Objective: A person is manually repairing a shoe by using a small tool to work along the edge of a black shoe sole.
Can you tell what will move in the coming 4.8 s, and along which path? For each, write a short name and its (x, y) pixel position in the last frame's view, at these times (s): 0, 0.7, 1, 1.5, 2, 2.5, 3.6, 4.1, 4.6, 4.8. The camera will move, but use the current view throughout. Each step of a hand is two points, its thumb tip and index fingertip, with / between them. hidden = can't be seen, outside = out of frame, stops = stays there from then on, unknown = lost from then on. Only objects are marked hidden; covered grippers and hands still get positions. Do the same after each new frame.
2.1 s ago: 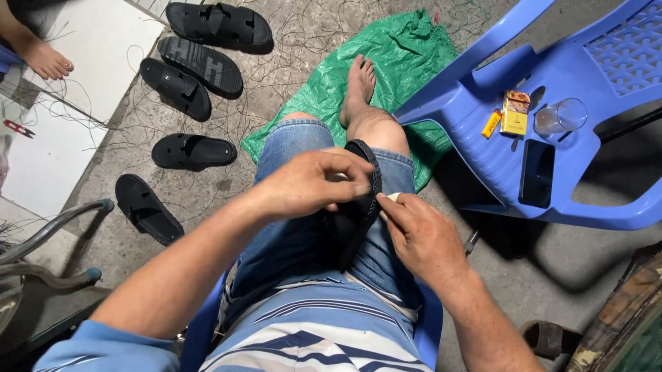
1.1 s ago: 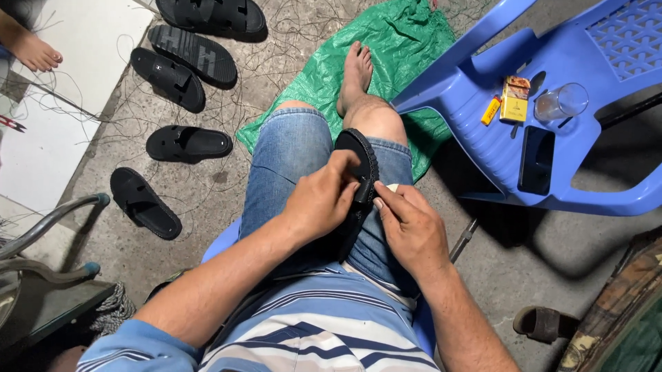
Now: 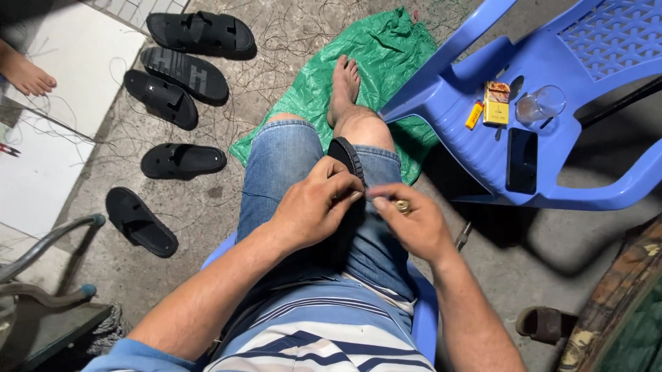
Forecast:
black slide sandal: (346, 196) (348, 197) (340, 199) (338, 209) (338, 209) (335, 205) (341, 203) (347, 201) (344, 205) (340, 206)
brass-handled stitching awl: (401, 207) (388, 216) (582, 196) (390, 214) (394, 206) (395, 207) (400, 209) (380, 201) (375, 201) (374, 201)
left hand: (358, 197)/(363, 188) (348, 219)/(355, 215) (334, 219)/(344, 216) (300, 206)/(303, 201) (324, 196)/(332, 170) (323, 179)/(339, 170) (349, 219)/(346, 170) (360, 220)/(356, 170) (338, 209)/(343, 181) (310, 198)/(311, 189)
right hand: (380, 202)/(377, 186) (368, 217)/(368, 210) (604, 165)/(596, 183) (367, 209)/(364, 203) (367, 201)/(363, 196) (367, 202)/(363, 199) (387, 208)/(364, 198) (388, 216)/(367, 201) (375, 214)/(368, 198) (372, 213)/(368, 197)

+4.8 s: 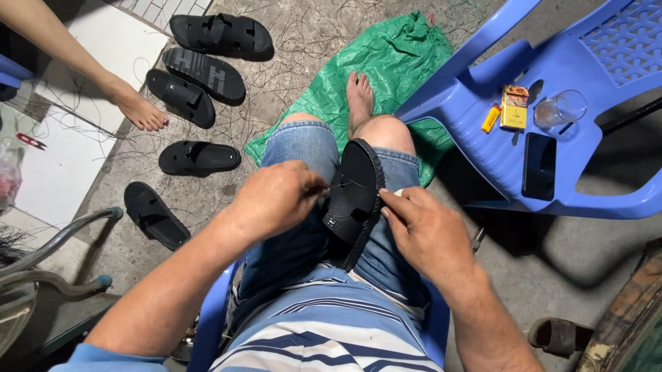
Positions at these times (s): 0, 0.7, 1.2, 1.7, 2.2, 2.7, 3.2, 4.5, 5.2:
brass-handled stitching awl: (387, 199) (381, 198) (380, 201) (449, 202) (434, 213) (416, 207) (423, 206) (419, 216) (438, 186)
left hand: (323, 195)/(324, 187) (357, 194)/(350, 179) (354, 193)/(355, 168) (341, 200)/(374, 179) (374, 202)/(376, 195) (364, 214)/(365, 207) (334, 200)/(339, 184) (309, 162)/(315, 161) (74, 341)/(77, 325)
right hand: (385, 212)/(381, 196) (376, 205)/(377, 188) (377, 206)/(378, 190) (449, 216)/(433, 187) (407, 220)/(408, 169) (396, 209)/(393, 208) (415, 196)/(413, 179) (392, 213)/(389, 207) (417, 179)/(418, 162)

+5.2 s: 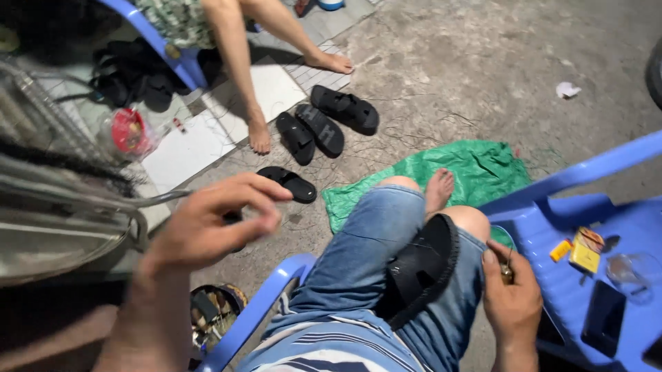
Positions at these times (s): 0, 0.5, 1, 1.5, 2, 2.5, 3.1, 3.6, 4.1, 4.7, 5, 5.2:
black slide sandal: (419, 271) (407, 260) (410, 253) (391, 283) (383, 289) (409, 263) (440, 233) (428, 249) (444, 248) (446, 250) (443, 247) (443, 246)
brass-handled stitching awl: (507, 272) (453, 227) (465, 229) (445, 248) (433, 240) (463, 239) (465, 278) (462, 287) (476, 292) (476, 296) (463, 281) (462, 277)
cigarette: hidden hidden (246, 254) (245, 246) (254, 267) (326, 260) hidden hidden hidden hidden hidden hidden
left hand: (270, 233)/(273, 225) (159, 293)/(232, 310) (234, 257)/(242, 254) (245, 249)/(244, 241) (252, 269)/(252, 261) (319, 269)/(326, 240) (391, 331)/(421, 349) (418, 281)/(437, 233) (433, 278)/(456, 237) (436, 282)/(458, 239) stops
right hand: (489, 258)/(493, 245) (431, 219)/(437, 204) (448, 224)/(452, 199) (426, 248)/(435, 219) (415, 238)/(423, 216) (444, 229)/(449, 213) (472, 273)/(467, 253) (461, 291)/(452, 268) (465, 289)/(459, 272) (467, 292)/(457, 274) (462, 290)/(455, 271) (464, 282)/(458, 266)

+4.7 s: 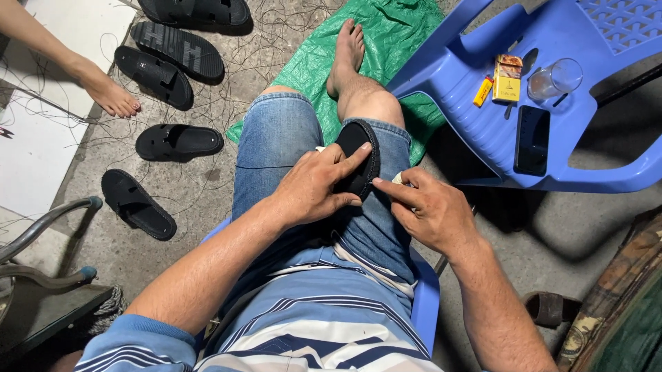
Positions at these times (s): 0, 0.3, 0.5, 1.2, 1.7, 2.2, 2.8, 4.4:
black slide sandal: (358, 165) (356, 160) (356, 158) (344, 172) (352, 162) (354, 159) (348, 167) (342, 176)
brass-handled stitching awl: (403, 200) (388, 187) (386, 183) (370, 183) (372, 186) (373, 187) (364, 182) (419, 224)
left hand: (360, 203)/(368, 145) (365, 200)/(371, 142) (366, 196)/(370, 138) (319, 182)/(324, 168) (348, 175)/(363, 165) (345, 185)/(364, 177) (347, 177)/(338, 165) (348, 208)/(354, 200)
right hand: (395, 199)/(379, 184) (390, 197)/(378, 180) (390, 187)/(379, 173) (374, 196)/(368, 181) (371, 193)/(367, 177) (375, 193)/(369, 178) (364, 186)/(365, 170) (393, 224)/(392, 173)

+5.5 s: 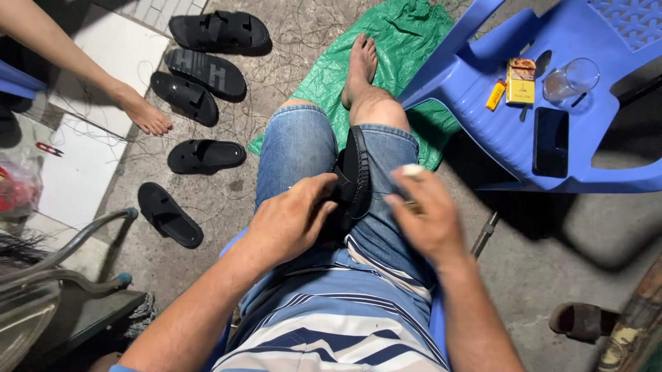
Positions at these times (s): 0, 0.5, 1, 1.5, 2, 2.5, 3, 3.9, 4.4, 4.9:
black slide sandal: (352, 181) (342, 188) (348, 180) (349, 180) (337, 189) (353, 170) (363, 161) (358, 167) (361, 162) (361, 157)
brass-handled stitching awl: (411, 204) (400, 196) (402, 193) (409, 191) (399, 196) (396, 193) (392, 182) (381, 185) stops
left hand: (331, 204)/(338, 184) (274, 155)/(290, 155) (334, 171)/(355, 160) (335, 194)/(341, 185) (251, 179)/(247, 153) (361, 194)/(356, 149) (377, 186)/(378, 147) (348, 190)/(353, 183) (368, 188)/(378, 179) (363, 187)/(381, 170)
right hand: (395, 193)/(396, 177) (375, 190)/(372, 184) (373, 183)/(371, 179) (382, 190)/(379, 183) (398, 203)/(381, 181) (390, 196)/(370, 182) (397, 190)/(380, 176) (390, 193)/(376, 179) (385, 194)/(376, 180) (386, 200)/(379, 185)

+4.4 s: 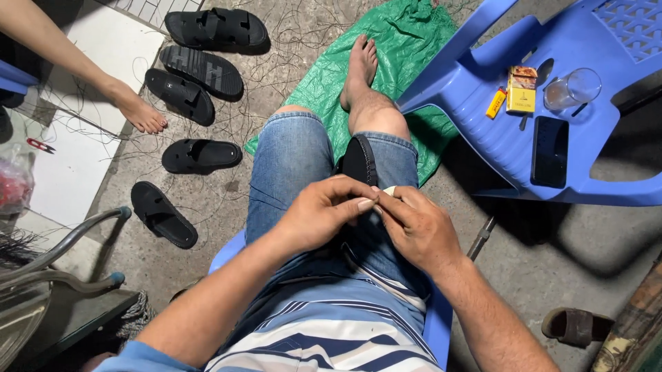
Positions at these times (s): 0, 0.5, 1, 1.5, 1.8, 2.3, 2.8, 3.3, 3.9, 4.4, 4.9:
black slide sandal: (357, 174) (357, 168) (345, 191) (348, 190) (348, 188) (345, 192) (343, 190) (342, 190) (342, 190) (347, 194) (345, 183)
brass-handled stitching awl: (379, 204) (377, 202) (408, 205) (402, 201) (395, 213) (396, 209) (380, 211) (611, 224) (390, 217) (396, 208) (401, 209)
left hand: (363, 201)/(374, 193) (358, 200)/(376, 182) (334, 201)/(336, 168) (335, 220)/(342, 185) (344, 242)/(351, 192) (334, 244)/(337, 191) (330, 245)/(332, 189) (315, 202)/(325, 196) (315, 216)/(324, 219) (349, 208)/(350, 186) (349, 220)/(356, 201)
right hand: (380, 207)/(372, 192) (382, 212)/(374, 197) (385, 205)/(383, 191) (378, 210)/(379, 182) (364, 229)/(370, 191) (369, 203)/(368, 196) (357, 211)/(349, 207) (636, 193)/(635, 203) (366, 209)/(364, 202) (370, 199)/(367, 194) (378, 203)/(378, 200)

